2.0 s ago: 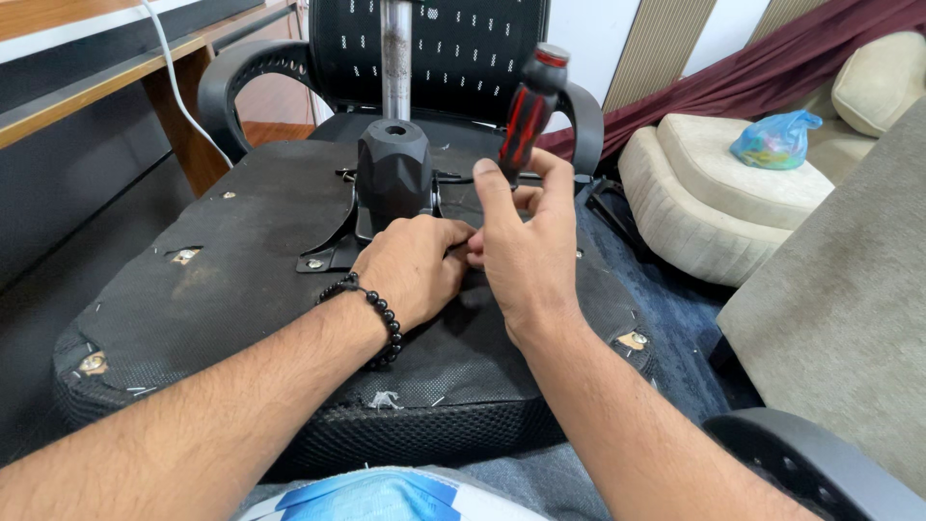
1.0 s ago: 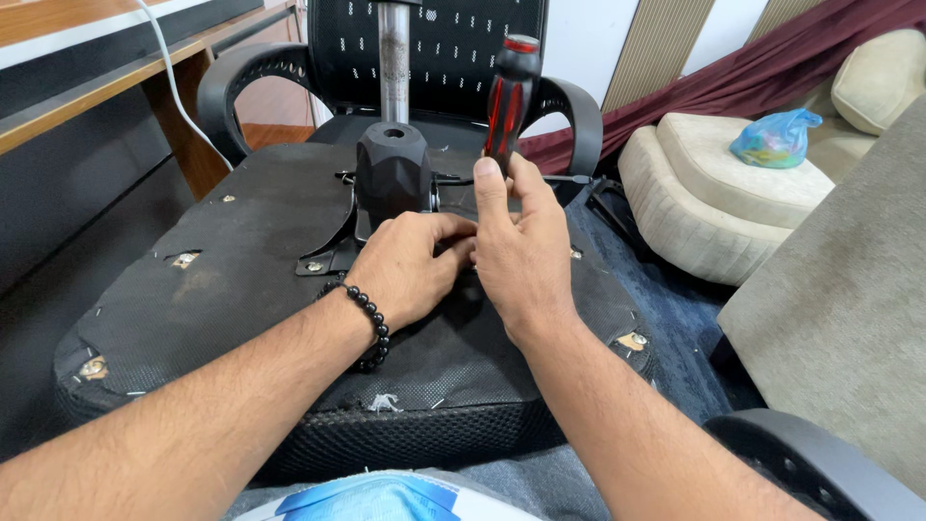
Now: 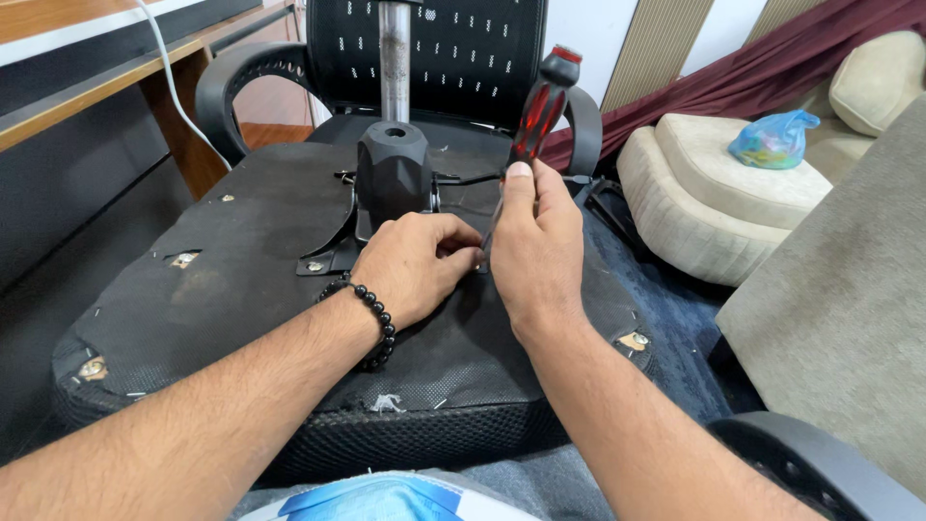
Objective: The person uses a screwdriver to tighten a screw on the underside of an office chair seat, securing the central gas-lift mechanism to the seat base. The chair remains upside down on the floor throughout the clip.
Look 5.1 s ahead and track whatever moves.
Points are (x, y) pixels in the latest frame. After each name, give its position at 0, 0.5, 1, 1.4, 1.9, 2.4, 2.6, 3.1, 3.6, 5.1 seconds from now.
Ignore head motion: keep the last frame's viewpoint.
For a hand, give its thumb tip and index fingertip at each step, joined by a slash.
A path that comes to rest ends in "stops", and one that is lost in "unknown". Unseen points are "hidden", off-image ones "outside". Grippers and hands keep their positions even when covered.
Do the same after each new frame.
red and black screwdriver: (530, 139) (526, 140) (514, 132) (509, 133) (505, 132) (506, 132) (510, 132) (510, 130) (492, 135) (525, 133)
right hand: (516, 169)/(494, 174) (493, 173)/(498, 175) (498, 165)/(498, 164) (496, 166)/(493, 159) (503, 157)/(487, 164) (509, 155)/(480, 180) (518, 154)/(480, 177) (520, 154)/(484, 188) (507, 159)/(493, 172) (540, 154)/(500, 178)

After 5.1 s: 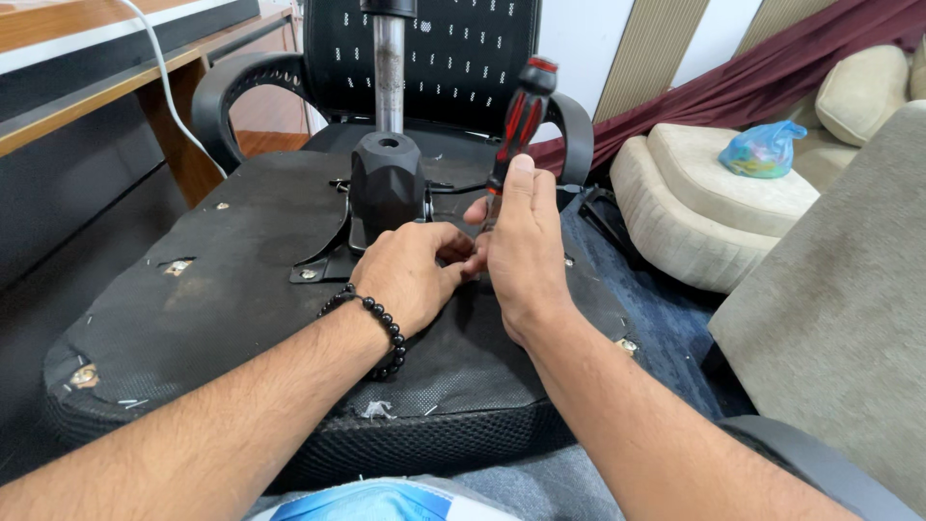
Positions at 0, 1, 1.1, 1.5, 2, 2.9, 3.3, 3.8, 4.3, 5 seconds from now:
red and black screwdriver: (514, 142) (537, 137) (541, 136) (494, 150) (465, 154) (525, 141) (505, 143) (510, 134) (497, 135) (506, 143)
right hand: (529, 162)/(490, 186) (534, 153)/(493, 180) (523, 152)/(501, 183) (522, 156)/(471, 199) (483, 157)/(472, 175) (506, 154)/(500, 187) (526, 155)/(503, 169) (517, 157)/(476, 179) (502, 157)/(469, 179) (483, 163)/(498, 176)

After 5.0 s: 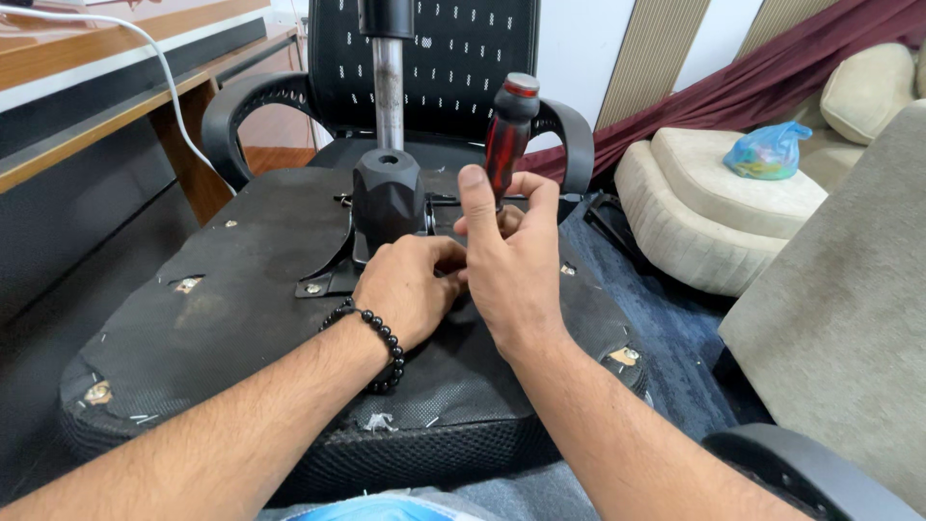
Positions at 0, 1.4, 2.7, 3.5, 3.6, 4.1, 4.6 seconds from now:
red and black screwdriver: (502, 159) (504, 156) (504, 156) (478, 155) (485, 153) (492, 162) (481, 162)
right hand: (479, 180)/(495, 191) (515, 177)/(481, 191) (509, 183)/(482, 198) (458, 195)/(484, 193) (464, 193)/(485, 182) (460, 199)/(491, 189) (450, 207)/(490, 199)

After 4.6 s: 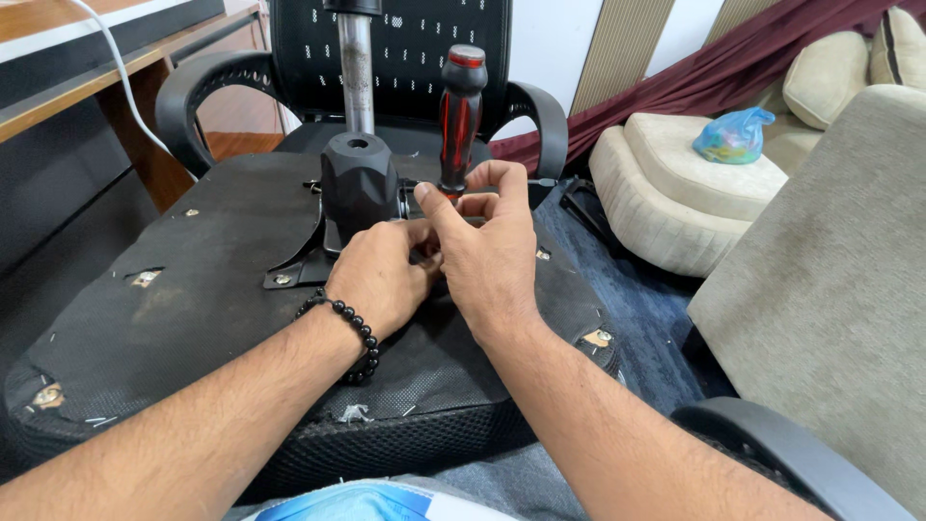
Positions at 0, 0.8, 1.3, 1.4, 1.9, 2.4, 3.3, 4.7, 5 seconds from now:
red and black screwdriver: (456, 145) (513, 159) (478, 149) (489, 151) (462, 143) (450, 142) (452, 141) (475, 141) (464, 141)
right hand: (424, 191)/(466, 182) (464, 171)/(489, 172) (438, 179)/(477, 179) (440, 178)/(469, 183) (435, 182)/(456, 176) (438, 176)/(444, 156) (438, 198)/(436, 190) (446, 190)/(454, 198) (450, 187)/(436, 200)

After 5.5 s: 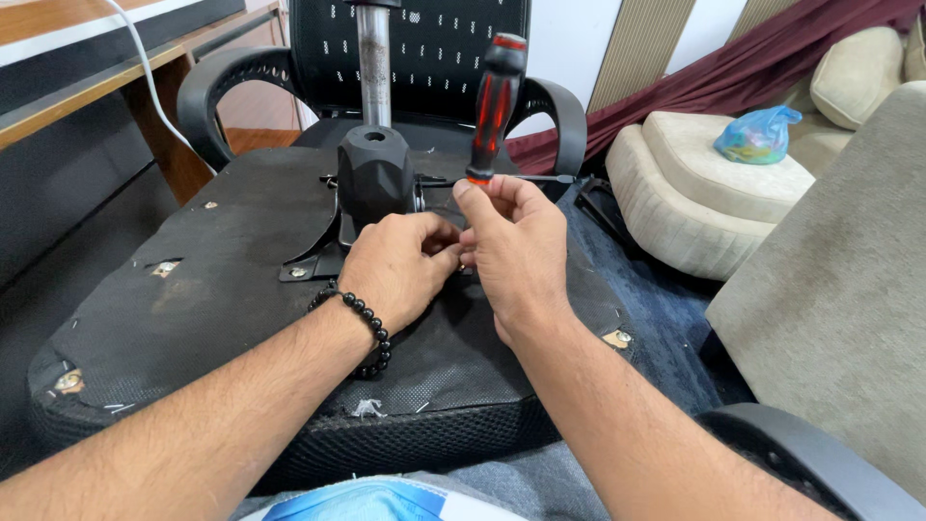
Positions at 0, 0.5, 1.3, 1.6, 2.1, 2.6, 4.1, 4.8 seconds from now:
red and black screwdriver: (488, 136) (486, 135) (513, 137) (496, 133) (488, 132) (477, 130) (498, 148) (483, 138)
right hand: (463, 184)/(468, 191) (457, 184)/(483, 185) (499, 167)/(506, 168) (485, 163)/(485, 162) (488, 155)/(474, 169) (476, 156)/(473, 169) (454, 163)/(473, 167) (453, 179)/(484, 177)

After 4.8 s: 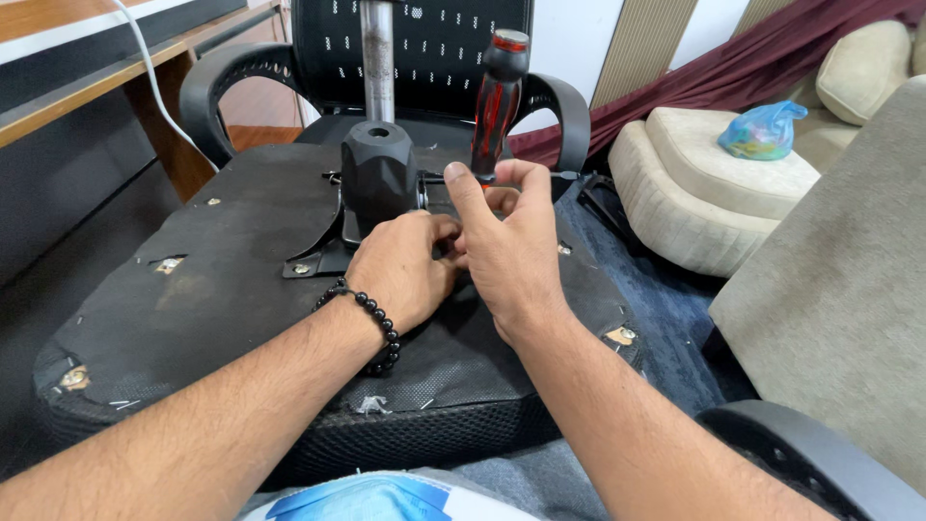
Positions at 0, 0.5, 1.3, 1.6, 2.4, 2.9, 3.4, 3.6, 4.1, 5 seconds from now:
red and black screwdriver: (489, 133) (456, 132) (467, 131) (480, 133) (502, 138) (513, 141) (493, 135) (512, 141) stops
right hand: (458, 175)/(489, 173) (449, 197)/(457, 191) (447, 204)/(467, 202) (455, 190)/(453, 178) (473, 169)/(477, 160) (479, 161)/(500, 167) (469, 170)/(494, 162) (468, 172)/(510, 169) (464, 169)/(499, 171) (487, 167)/(492, 153)

